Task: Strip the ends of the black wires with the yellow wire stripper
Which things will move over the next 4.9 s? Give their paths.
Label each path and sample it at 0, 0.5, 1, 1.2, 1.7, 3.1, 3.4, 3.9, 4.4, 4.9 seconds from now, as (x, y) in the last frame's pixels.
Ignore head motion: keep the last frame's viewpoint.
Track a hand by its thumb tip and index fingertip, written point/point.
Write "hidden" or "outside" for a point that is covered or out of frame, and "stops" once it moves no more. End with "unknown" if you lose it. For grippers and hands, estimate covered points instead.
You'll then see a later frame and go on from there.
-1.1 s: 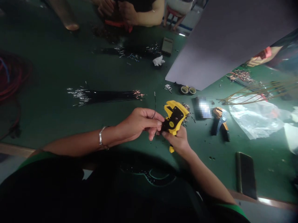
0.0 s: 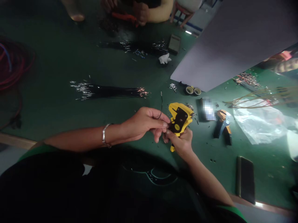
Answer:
yellow and black wire stripper: (178, 125) (178, 123) (175, 121) (170, 120) (171, 117) (163, 119) (162, 119) (162, 118) (160, 117) (175, 112)
thin black wire: (160, 115) (164, 111) (170, 110) (166, 108) (166, 107) (168, 112) (166, 113) (163, 115) (161, 114) (157, 103)
left hand: (167, 126)/(170, 124) (169, 119)/(170, 121) (170, 118)/(174, 120) (168, 117)/(169, 119) (174, 114)/(175, 114) (170, 117)/(167, 122) (166, 117)/(164, 123) (165, 117)/(160, 124) (164, 116)/(158, 125) (161, 109)/(161, 113)
right hand: (165, 129)/(167, 133) (166, 127)/(168, 128) (164, 127)/(166, 127) (164, 127)/(164, 127) (166, 125)/(169, 126) (163, 130)/(165, 128) (162, 130)/(164, 128) (162, 130)/(163, 127) (161, 129)/(161, 125) (170, 123)/(170, 122)

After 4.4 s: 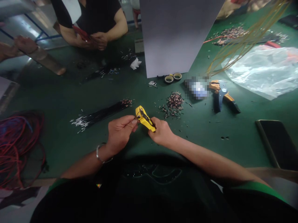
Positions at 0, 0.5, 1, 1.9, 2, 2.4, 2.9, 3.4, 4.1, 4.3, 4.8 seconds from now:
yellow and black wire stripper: (146, 120) (158, 109) (164, 109) (167, 109) (169, 107) (164, 109) (164, 106) (157, 108) (156, 107) stops
thin black wire: (135, 119) (125, 112) (129, 104) (138, 108) (141, 108) (145, 118) (133, 107) (128, 105) (126, 103) (126, 101) (130, 104)
left hand: (137, 120)/(137, 129) (131, 116)/(133, 119) (133, 105)/(136, 108) (143, 110)/(146, 111) (144, 112)/(147, 112) (153, 126)/(153, 123) (144, 117)/(143, 111) (139, 113)/(138, 105) (138, 111)/(134, 101) (138, 111)/(134, 101) (141, 114)/(139, 104)
right hand: (151, 129)/(149, 126) (157, 121)/(157, 119) (158, 121)/(159, 114) (158, 120)/(160, 115) (159, 119)/(161, 114) (158, 120)/(158, 113) (155, 119)/(154, 108) (154, 124)/(151, 109) (155, 124)/(149, 109) (154, 125)/(148, 111) (155, 125)/(149, 111)

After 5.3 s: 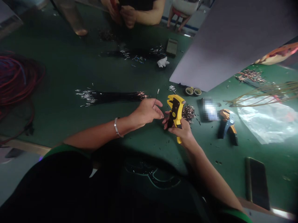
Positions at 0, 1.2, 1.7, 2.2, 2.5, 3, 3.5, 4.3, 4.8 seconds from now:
yellow and black wire stripper: (176, 114) (174, 115) (173, 117) (173, 117) (173, 117) (175, 116) (174, 115) (168, 115) (168, 115)
thin black wire: (155, 103) (163, 109) (165, 110) (166, 111) (166, 110) (172, 112) (176, 106) (176, 105) (173, 105)
left hand: (163, 117)/(163, 107) (160, 112)/(167, 106) (161, 113)/(169, 108) (162, 114)/(170, 108) (162, 114)/(170, 106) (168, 110)/(175, 113) (172, 110)/(175, 115) (176, 111)/(176, 114) (175, 110)/(174, 114)
right hand: (169, 129)/(167, 114) (168, 130)/(166, 124) (166, 127)/(166, 124) (164, 126)/(166, 126) (163, 125)/(166, 127) (166, 123)/(167, 126) (167, 123)/(168, 126) (165, 126)/(165, 126) (165, 127)/(164, 126)

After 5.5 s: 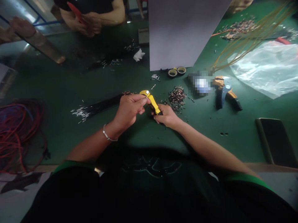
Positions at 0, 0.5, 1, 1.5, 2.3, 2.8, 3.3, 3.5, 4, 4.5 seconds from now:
yellow and black wire stripper: (153, 103) (153, 103) (152, 104) (152, 105) (151, 105) (151, 106) (158, 100) (159, 100) (170, 94) (174, 93)
thin black wire: (147, 96) (146, 98) (146, 99) (146, 101) (145, 101) (145, 103) (130, 107) (125, 105) (131, 96) (140, 101)
left hand: (148, 100)/(150, 103) (148, 101)/(148, 105) (147, 103)/(147, 107) (149, 104)/(147, 109) (145, 106)/(146, 111) (144, 107)/(144, 112) (133, 111)/(133, 114) (130, 103)/(127, 108) (135, 98)/(136, 102) (145, 102)/(146, 105)
right hand: (155, 118)/(153, 115) (155, 118)/(154, 115) (155, 118)/(153, 116) (155, 119)/(153, 116) (155, 119)/(153, 117) (155, 119)/(153, 117) (158, 115)/(158, 111) (159, 116)/(159, 111) (168, 113)/(162, 104) (168, 114)/(163, 103)

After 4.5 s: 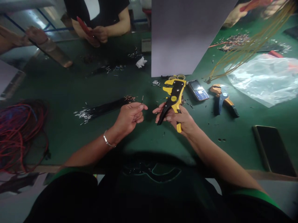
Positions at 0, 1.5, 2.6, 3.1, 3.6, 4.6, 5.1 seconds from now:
yellow and black wire stripper: (174, 99) (168, 104) (151, 124) stops
thin black wire: (142, 105) (145, 121) (146, 122) (146, 123) (147, 122) (153, 124) (154, 125)
left hand: (146, 106)/(147, 110) (151, 124)/(152, 122) (146, 120)/(149, 122) (148, 122)/(150, 125) (146, 121)/(149, 124) (150, 124)/(156, 125) (150, 126)/(155, 128)
right hand: (167, 119)/(163, 108) (162, 120)/(160, 110) (156, 119)/(156, 118) (156, 117)/(158, 121) (156, 119)/(159, 122) (158, 123)/(158, 127) (158, 123)/(158, 127)

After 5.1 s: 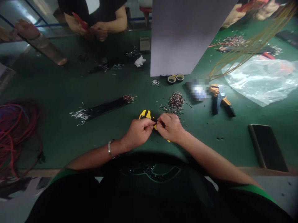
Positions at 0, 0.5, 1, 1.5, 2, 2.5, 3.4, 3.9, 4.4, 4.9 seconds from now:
yellow and black wire stripper: (153, 123) (153, 123) (153, 123) (153, 123) (153, 123) (153, 123) (158, 106) (157, 107) (153, 110) (147, 116)
thin black wire: (155, 125) (150, 121) (150, 117) (154, 122) (151, 121) (143, 113) (137, 110) (137, 112) (142, 114) (138, 116)
left hand: (151, 126)/(156, 127) (151, 122)/(155, 123) (152, 119)/(153, 120) (154, 125)/(155, 124) (152, 124)/(153, 122) (146, 116)/(146, 114) (141, 112)/(142, 111) (141, 113)/(142, 112) (143, 116)/(146, 116) (144, 117)/(147, 117)
right hand: (159, 123)/(159, 127) (175, 104)/(176, 110) (160, 113)/(161, 116) (157, 118)/(159, 121) (162, 112)/(166, 116) (156, 120)/(158, 119) (168, 108)/(158, 108) (164, 128)/(154, 110) (160, 129)/(151, 114) (157, 131)/(150, 115)

